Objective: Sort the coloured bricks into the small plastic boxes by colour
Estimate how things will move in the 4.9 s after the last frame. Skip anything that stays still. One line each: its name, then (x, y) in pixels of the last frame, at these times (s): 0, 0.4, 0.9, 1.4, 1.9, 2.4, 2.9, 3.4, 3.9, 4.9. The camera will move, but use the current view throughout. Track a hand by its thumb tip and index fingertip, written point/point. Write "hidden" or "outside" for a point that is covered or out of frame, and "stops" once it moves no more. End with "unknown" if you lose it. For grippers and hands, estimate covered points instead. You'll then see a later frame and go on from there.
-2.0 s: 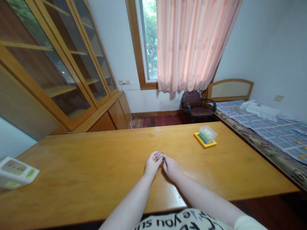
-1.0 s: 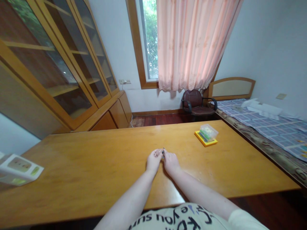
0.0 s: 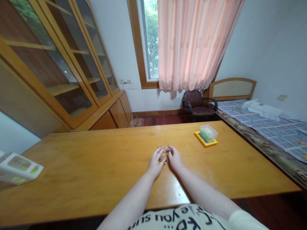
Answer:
smallest clear plastic box: (164, 152) (158, 151) (159, 156) (133, 147) stops
clear plastic box for white bricks: (208, 130) (208, 130) (208, 130) (207, 130) (191, 136) (167, 157) (165, 158) (166, 160) (166, 159) (166, 155)
bunch of white bricks: (207, 131) (207, 131) (207, 131) hidden hidden hidden hidden hidden hidden (163, 158)
left hand: (164, 160)/(165, 149) (158, 154)/(155, 146) (162, 159)/(160, 150) (135, 153)/(134, 146) (146, 152)/(143, 146) (164, 159)/(162, 152) (167, 159)/(164, 152) (168, 160)/(164, 152) (167, 158)/(164, 152) (164, 161)/(161, 150)
right hand: (170, 152)/(168, 147) (162, 161)/(162, 150) (163, 160)/(162, 151) (201, 137)/(207, 130) (193, 141)/(193, 135) (170, 164)/(168, 155) (170, 164)/(165, 157) (172, 163)/(167, 158) (172, 159)/(168, 158) (174, 157)/(171, 154)

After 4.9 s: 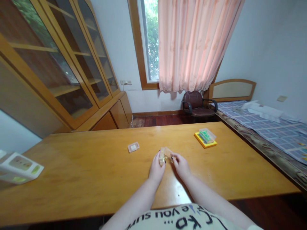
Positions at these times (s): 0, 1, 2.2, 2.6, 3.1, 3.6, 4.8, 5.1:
clear plastic box for white bricks: (166, 155) (165, 154) (132, 158) (136, 151) stops
clear plastic box for green bricks: (207, 135) (207, 135) (207, 135) (207, 135) (204, 134) (206, 136) (167, 154) (168, 155)
bunch of green bricks: (205, 135) (205, 135) (205, 135) (205, 135) (203, 135) (205, 136) (169, 160) (170, 160)
right hand: (173, 158)/(171, 155) (170, 166)/(168, 155) (173, 160)/(171, 154) (183, 154)/(183, 148) (201, 139)/(207, 133) (206, 139)/(209, 135) (169, 160)/(167, 152) (172, 158)/(169, 154)

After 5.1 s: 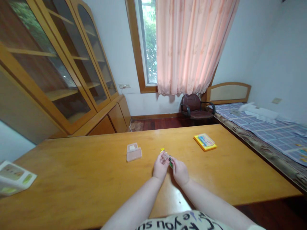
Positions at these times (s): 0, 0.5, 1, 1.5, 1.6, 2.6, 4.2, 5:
clear plastic box for green bricks: (168, 159) (171, 159) (166, 155) (166, 156) (166, 156) (171, 152) (139, 148) (132, 151)
bunch of green bricks: (171, 164) (173, 164) (164, 158) (163, 158) (163, 159) (165, 155) stops
left hand: (170, 158)/(165, 152) (170, 158)/(165, 152) (166, 157)/(159, 149) (169, 162)/(163, 149) (169, 162)/(164, 149) (171, 168)/(178, 159) (139, 152)/(135, 149) (127, 154)/(124, 149)
right hand: (172, 163)/(169, 158) (176, 159)/(173, 156) (174, 158)/(172, 155) (173, 160)/(170, 156) (173, 160)/(170, 156) (177, 157)/(177, 151) (183, 157)/(184, 148) (203, 141)/(204, 137)

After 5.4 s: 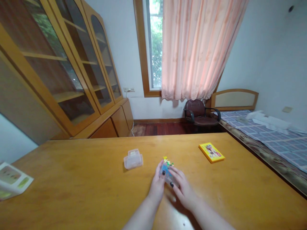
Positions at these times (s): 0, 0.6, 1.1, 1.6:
clear plastic box for blue bricks: (167, 174) (166, 173) (167, 168) (165, 156)
left hand: (163, 172)/(163, 161) (166, 173)/(161, 167) (168, 168)/(162, 164) (167, 158)/(159, 153)
right hand: (173, 185)/(168, 171) (171, 179)/(166, 171) (172, 171)/(166, 168) (173, 156)/(168, 156)

